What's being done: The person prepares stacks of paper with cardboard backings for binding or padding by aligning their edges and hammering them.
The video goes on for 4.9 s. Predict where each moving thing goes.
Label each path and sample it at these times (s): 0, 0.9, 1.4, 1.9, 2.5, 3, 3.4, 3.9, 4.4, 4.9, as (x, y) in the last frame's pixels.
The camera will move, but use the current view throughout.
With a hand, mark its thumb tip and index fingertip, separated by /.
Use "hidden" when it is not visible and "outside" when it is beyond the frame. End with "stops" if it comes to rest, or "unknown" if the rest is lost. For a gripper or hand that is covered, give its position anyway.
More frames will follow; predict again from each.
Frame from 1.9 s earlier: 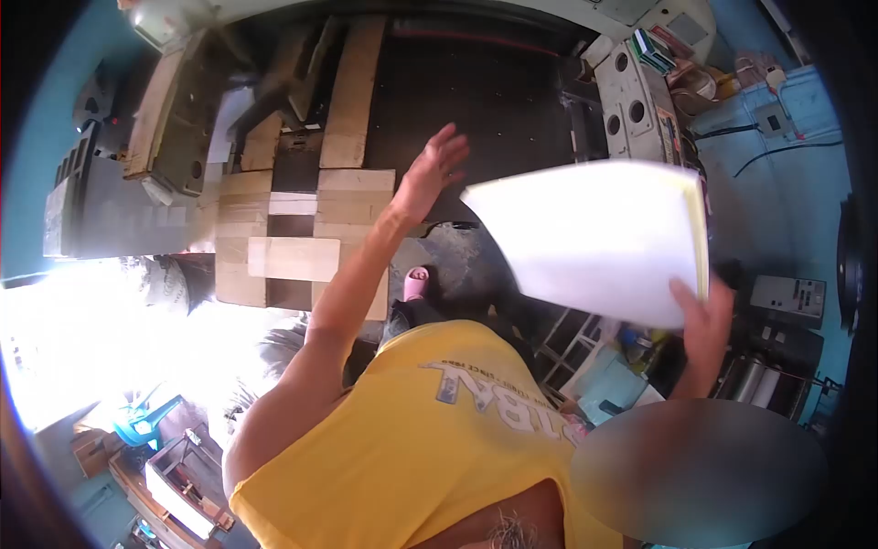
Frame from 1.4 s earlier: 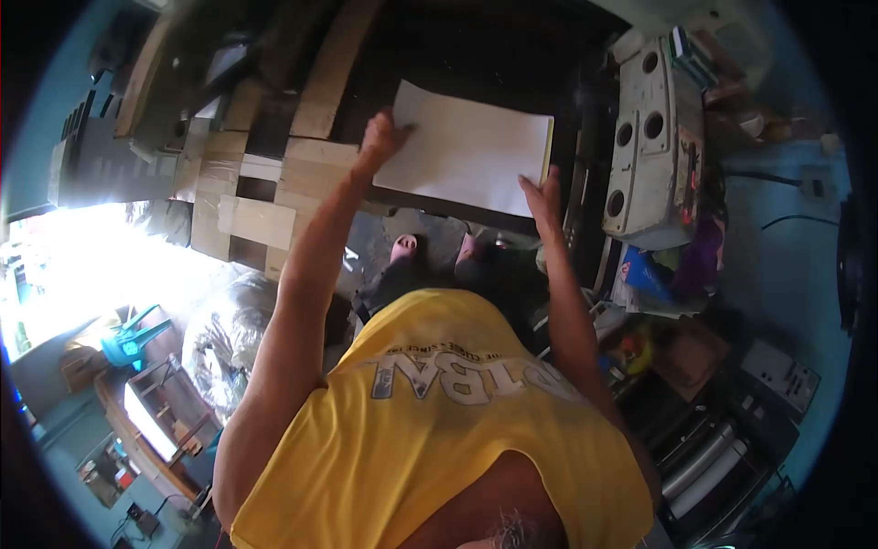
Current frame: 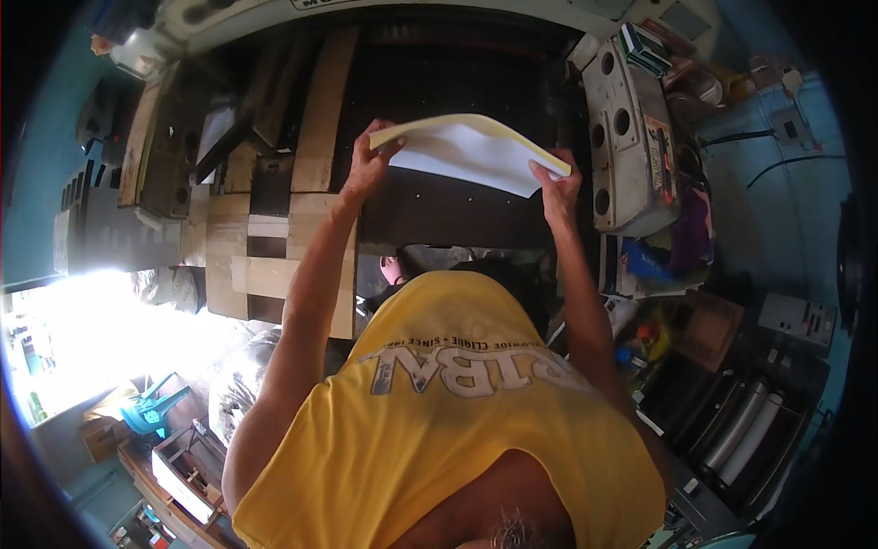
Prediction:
stack of white and yellow paper: (466, 148) (471, 161) (463, 165) (471, 132) (463, 152) (458, 142) (462, 146) (467, 162) (462, 161) (480, 112)
left hand: (404, 136)/(397, 130) (408, 153)/(401, 143) (421, 136)/(411, 128) (382, 117)/(390, 114) (401, 131)/(397, 120) (413, 145)/(436, 157) (429, 178)/(419, 167) (431, 154)/(425, 148) (434, 130)/(427, 126) (413, 127)/(414, 117)
right hand: (533, 162)/(543, 153) (508, 158)/(508, 158) (500, 159)/(515, 156) (553, 148)/(550, 148) (524, 170)/(533, 154) (496, 160)/(504, 151) (498, 162)/(496, 155) (492, 141)/(497, 139) (481, 127)/(488, 126) (536, 142)/(537, 127)

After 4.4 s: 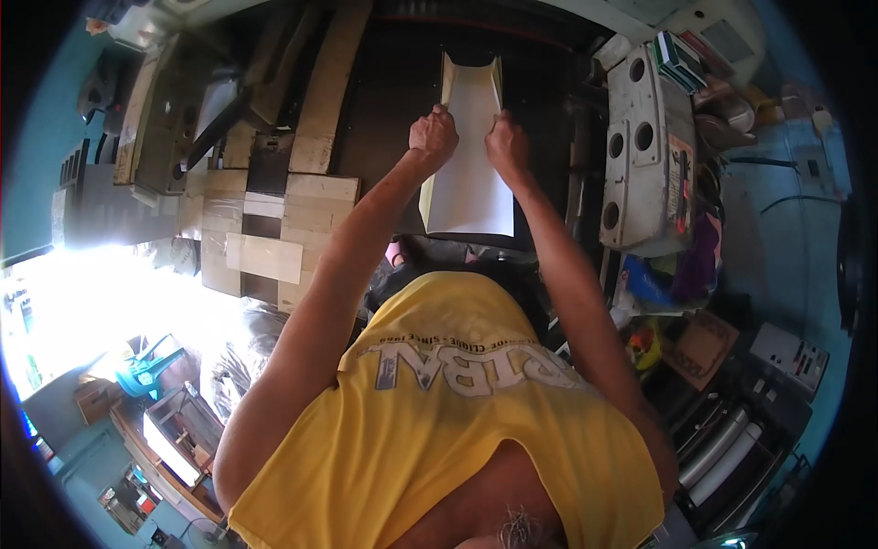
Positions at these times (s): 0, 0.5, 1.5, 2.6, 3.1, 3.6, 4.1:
stack of white and yellow paper: (469, 154) (490, 113) (490, 142) (457, 101) (437, 86) (441, 87) (429, 90)
left hand: (442, 119)/(435, 113) (414, 124)/(417, 111) (444, 141)/(435, 121) (390, 79)/(391, 71) (380, 91)/(377, 83) (388, 98)/(383, 92) (389, 97)/(384, 90)
right hand: (493, 120)/(501, 119) (548, 153)/(552, 135) (524, 161)/(535, 142) (546, 121)/(552, 110) (504, 95)/(512, 86) (508, 99)/(535, 70) (409, 83)/(402, 74)

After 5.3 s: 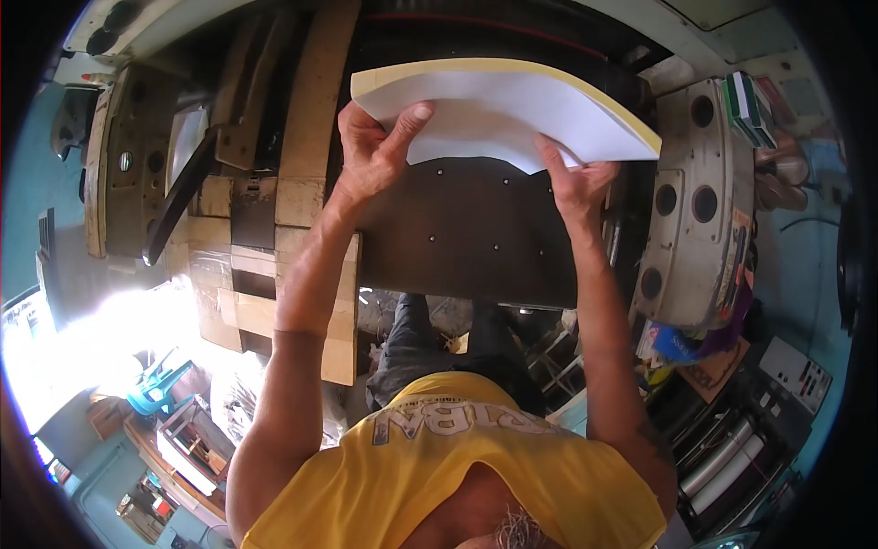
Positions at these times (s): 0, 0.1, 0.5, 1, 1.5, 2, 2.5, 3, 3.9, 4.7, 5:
stack of white and yellow paper: (497, 113) (496, 112) (495, 107) (501, 105) (451, 119) (280, 304) (253, 269) (242, 230) (242, 233) (244, 231) (249, 229)
left hand: (430, 108)/(427, 91) (431, 112)/(427, 93) (423, 145)/(411, 117) (411, 142)/(406, 135) (345, 193)/(336, 180) (226, 299)/(226, 290) (215, 234)/(214, 226) (222, 176)/(225, 167) (219, 183)/(221, 171) (223, 179)/(221, 168) (227, 177)/(234, 162)
right hand: (547, 134)/(561, 111) (542, 137)/(557, 113) (543, 133)/(556, 111) (588, 143)/(604, 114) (576, 156)/(585, 122) (355, 313)/(360, 303) (290, 312)/(296, 307) (259, 284)/(265, 278) (268, 283)/(275, 280) stops

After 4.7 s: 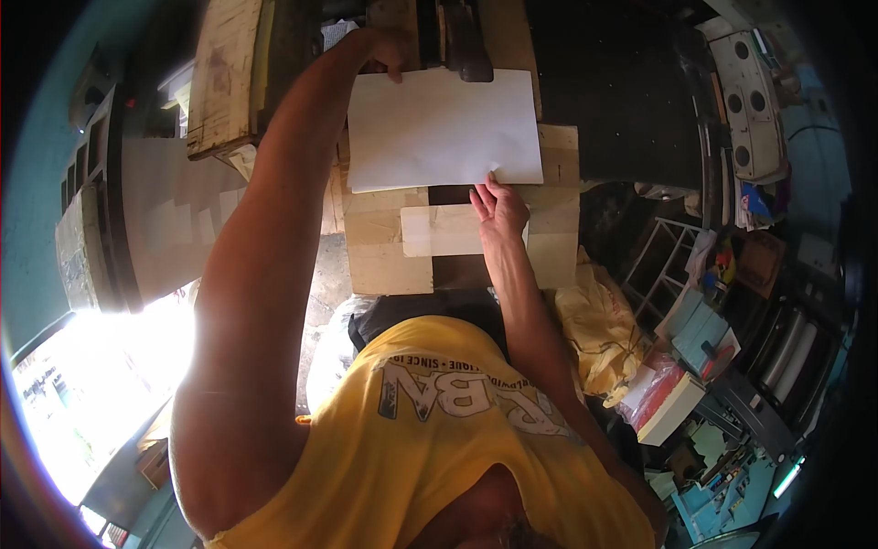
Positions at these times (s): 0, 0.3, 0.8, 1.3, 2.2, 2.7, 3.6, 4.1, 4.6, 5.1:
stack of white and yellow paper: (444, 129) (444, 129) (442, 130) (445, 128) (444, 131) (441, 131) (439, 136) (432, 142) (433, 135) (435, 130)
left hand: (396, 81)/(390, 72) (396, 83)/(394, 72) (397, 82)/(394, 70) (394, 80)/(392, 64) (396, 82)/(398, 64) (396, 74)/(406, 50) (373, 198)/(374, 168) (371, 200)/(358, 163) (364, 177)/(347, 146) (358, 168)/(346, 148)
right hand: (490, 175)/(494, 179) (489, 176)/(493, 178) (489, 175)/(491, 180) (523, 196)/(553, 187) (524, 166)/(549, 138) (525, 165)/(517, 138) (523, 183)/(515, 141) (523, 184)/(517, 147) (524, 182)/(518, 142) (512, 176)/(520, 126)

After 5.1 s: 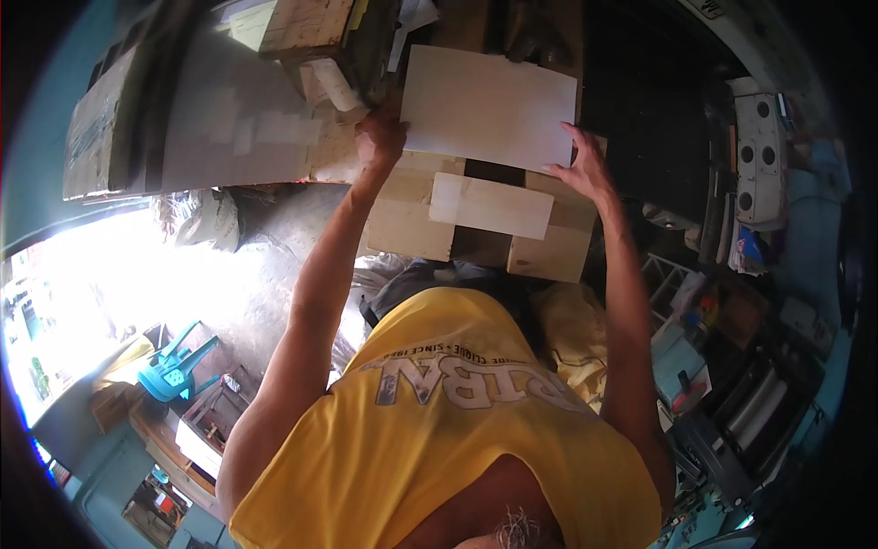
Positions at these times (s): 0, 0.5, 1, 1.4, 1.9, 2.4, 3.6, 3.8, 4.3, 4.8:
stack of white and yellow paper: (488, 107) (492, 109) (492, 110) (484, 103) (487, 107) (491, 108) (515, 114) stops
heavy-duty stapler with black lever handle: (543, 40) (543, 40) (550, 34) (534, 72) (534, 71) (543, 45) stops
left hand: (405, 124)/(399, 103) (428, 142)/(416, 110) (426, 141)/(418, 112) (423, 140)/(414, 110) (424, 143)/(414, 112) (425, 125)/(412, 100) (436, 103)/(429, 98) (438, 104)/(429, 97) (454, 154)/(445, 101) (450, 154)/(445, 111)
right hand: (548, 166)/(564, 124) (555, 157)/(571, 122) (548, 10)/(566, 35) (513, 70)/(536, 73) (528, 54)/(540, 73) (564, 117)/(584, 117) (583, 122)/(587, 114) (584, 124)/(587, 116) (587, 125)/(589, 119) (591, 127)/(591, 119)

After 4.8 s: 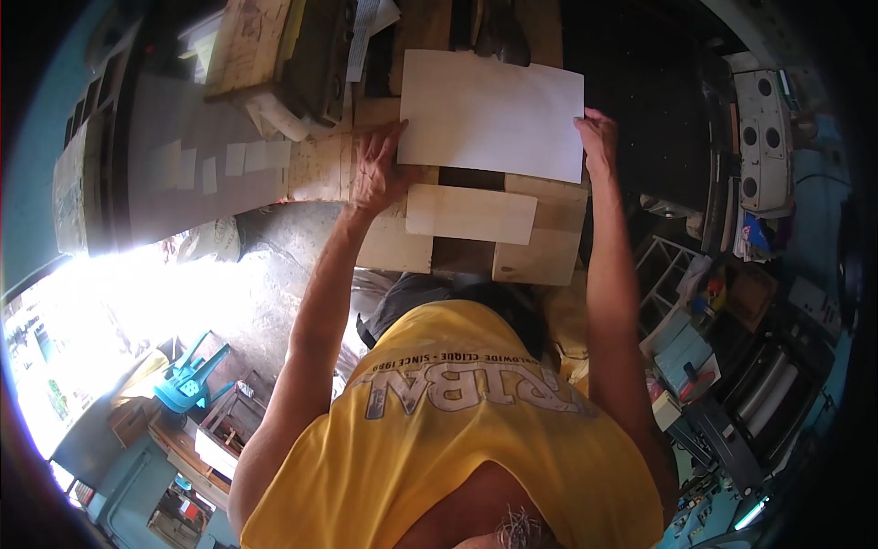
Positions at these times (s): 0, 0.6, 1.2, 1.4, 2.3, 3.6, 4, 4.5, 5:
stack of white and yellow paper: (491, 114) (492, 113) (485, 108) (481, 107) (495, 114) (535, 123) (544, 122) stops
heavy-duty stapler with black lever handle: (508, 38) (508, 38) (497, 59) (492, 57) (508, 39) stops
left hand: (419, 165)/(407, 122) (420, 167)/(414, 133) (415, 168)/(411, 134) (417, 167)/(412, 131) (419, 167)/(415, 131) (463, 170)/(455, 132) (470, 137)/(463, 98) (463, 95)/(469, 68) (466, 95)/(469, 67)
right hand: (576, 119)/(575, 109) (575, 114)/(583, 106) (479, 75)/(496, 93) (470, 82)/(495, 85) (568, 119)/(579, 117) (602, 137)/(611, 118) (609, 138)/(618, 119) stops

